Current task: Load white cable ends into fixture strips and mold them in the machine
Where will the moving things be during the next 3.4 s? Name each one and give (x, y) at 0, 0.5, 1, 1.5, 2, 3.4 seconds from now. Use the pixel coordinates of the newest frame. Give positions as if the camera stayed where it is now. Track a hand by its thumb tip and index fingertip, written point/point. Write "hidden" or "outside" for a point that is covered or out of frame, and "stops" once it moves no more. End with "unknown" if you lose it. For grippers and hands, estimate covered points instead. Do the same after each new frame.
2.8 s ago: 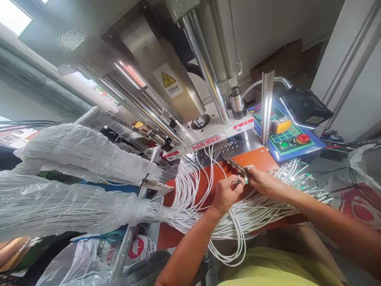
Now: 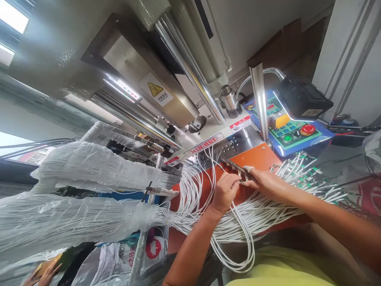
left hand: (237, 181)/(243, 179) (235, 182)/(241, 181) (237, 181)/(243, 180) (237, 179)/(241, 177) (221, 174)/(226, 170) (233, 173)/(235, 168)

